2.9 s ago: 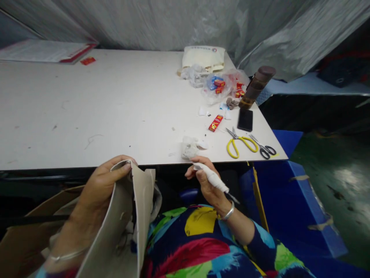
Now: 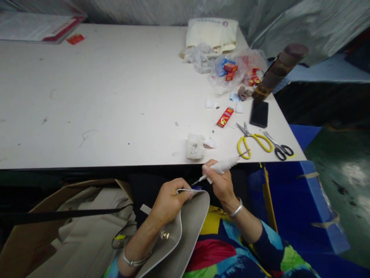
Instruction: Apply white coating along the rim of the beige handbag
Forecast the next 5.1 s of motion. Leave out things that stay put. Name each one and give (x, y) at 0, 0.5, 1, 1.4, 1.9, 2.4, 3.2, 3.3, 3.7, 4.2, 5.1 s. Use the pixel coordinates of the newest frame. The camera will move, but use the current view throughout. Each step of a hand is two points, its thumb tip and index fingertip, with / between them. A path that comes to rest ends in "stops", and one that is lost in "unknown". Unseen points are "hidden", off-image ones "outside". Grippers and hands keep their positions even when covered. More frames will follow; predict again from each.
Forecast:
beige handbag: (181, 236) (175, 230) (170, 239) (170, 245) (167, 250) (164, 253) (160, 252) (151, 250) (126, 236) (116, 236) (130, 216)
white wrapped applicator tool: (223, 166) (223, 167) (222, 167) (212, 167) (204, 168) (206, 201) (224, 207) (236, 210) (246, 230) (180, 272) (174, 227)
left hand: (191, 192)/(190, 196) (181, 185)/(179, 186) (181, 187)/(180, 187) (183, 191)/(182, 192) (183, 191)/(182, 193) (179, 192)/(177, 192) (168, 189)/(165, 189) (153, 186)/(149, 184) (66, 214)/(62, 209) (73, 208)/(72, 205) (90, 215)/(92, 212)
right hand: (204, 165)/(204, 173) (205, 158)/(205, 159) (203, 159)/(204, 158) (191, 174)/(193, 179) (184, 177)/(188, 181) (184, 203)/(185, 199) (204, 193)/(200, 186) (212, 195)/(209, 186) (211, 207)/(210, 203) (154, 266)/(152, 257) (169, 216)/(158, 215)

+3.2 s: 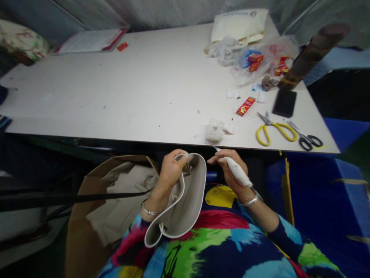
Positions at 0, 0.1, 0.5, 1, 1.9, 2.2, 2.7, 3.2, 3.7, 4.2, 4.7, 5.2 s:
beige handbag: (182, 199) (176, 196) (160, 182) (154, 178) (162, 171) (162, 172) (150, 192) (155, 206) (159, 204) (178, 188) (199, 180) (197, 167)
white wrapped applicator tool: (237, 171) (247, 171) (254, 183) (198, 205) (194, 182) (199, 177) (196, 184) (202, 169) (201, 166) (241, 158) (250, 143) (233, 136)
left hand: (190, 157)/(187, 158) (180, 151)/(176, 151) (129, 154)/(125, 154) (129, 157)/(126, 157) (137, 166)/(137, 165) (139, 171)/(136, 167) (131, 170)/(133, 161) (169, 179)/(182, 158) (190, 163)/(190, 160) (190, 147)/(183, 149) (209, 152)/(202, 156) (201, 145)/(195, 151)
right hand: (220, 158)/(217, 155) (227, 157)/(224, 154) (226, 164)/(224, 163) (181, 197)/(179, 193) (190, 175)/(183, 171) (191, 173)/(187, 168) (184, 182)/(180, 179) (188, 168)/(187, 163) (189, 159)/(192, 155) (226, 146)/(222, 139) (239, 131)/(239, 127) (229, 131)/(225, 122)

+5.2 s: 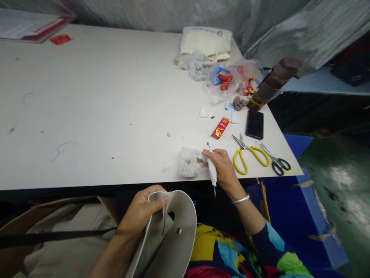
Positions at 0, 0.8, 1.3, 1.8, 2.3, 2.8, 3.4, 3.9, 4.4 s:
beige handbag: (166, 236) (165, 227) (164, 231) (163, 233) stops
white wrapped applicator tool: (212, 169) (212, 170) (214, 197) (211, 202) stops
small white squeeze bottle: (204, 158) (203, 159) (202, 176) (200, 177) (198, 175) (198, 173) stops
left hand: (172, 197)/(165, 200) (167, 190)/(161, 195) stops
right hand: (206, 162)/(201, 153) (203, 161)/(203, 156) (199, 181)/(201, 175) (198, 182)/(200, 178) (199, 181)/(199, 178) (203, 178)/(198, 178) stops

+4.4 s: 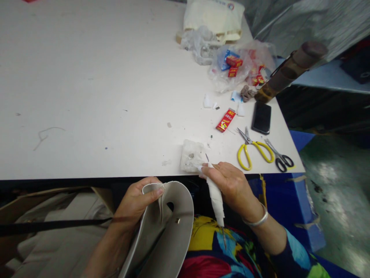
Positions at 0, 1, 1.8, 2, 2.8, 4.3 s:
beige handbag: (162, 230) (161, 230) (161, 230) (161, 230) (164, 230) (167, 246)
white wrapped applicator tool: (215, 198) (216, 198) (217, 198) (219, 197) (221, 162) (233, 186)
small white squeeze bottle: (203, 168) (202, 168) (202, 168) (202, 169) (206, 149) (211, 160)
left hand: (165, 188)/(159, 191) (166, 188)/(160, 191) (165, 189)/(160, 190) (166, 188)/(160, 191) (167, 189)/(160, 191) (178, 196)/(171, 197)
right hand: (206, 175)/(203, 174) (206, 176)/(203, 173) (205, 175)/(203, 174) (205, 176)/(204, 174) (206, 152)/(207, 148) (209, 175)/(207, 171)

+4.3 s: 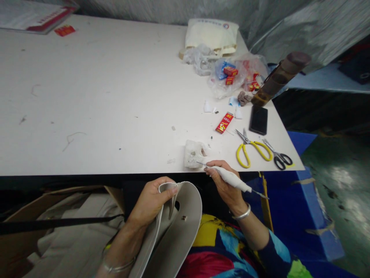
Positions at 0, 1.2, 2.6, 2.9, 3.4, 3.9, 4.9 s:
beige handbag: (172, 230) (171, 244) (168, 234) (168, 235) (168, 237) (169, 243) (165, 251)
white wrapped applicator tool: (230, 178) (221, 174) (233, 178) (229, 177) (232, 180) (215, 175) (211, 213)
left hand: (182, 187)/(176, 190) (189, 197)/(187, 198) (177, 185)/(171, 186) (177, 185)/(172, 185) (178, 187)/(173, 187) (179, 193)/(175, 193) (175, 193)/(171, 191)
right hand: (208, 169)/(207, 166) (200, 178)/(199, 183) (211, 166)/(209, 167) (207, 166)/(206, 168) (208, 167)/(207, 168) (192, 180)/(191, 184) (191, 200)/(184, 187)

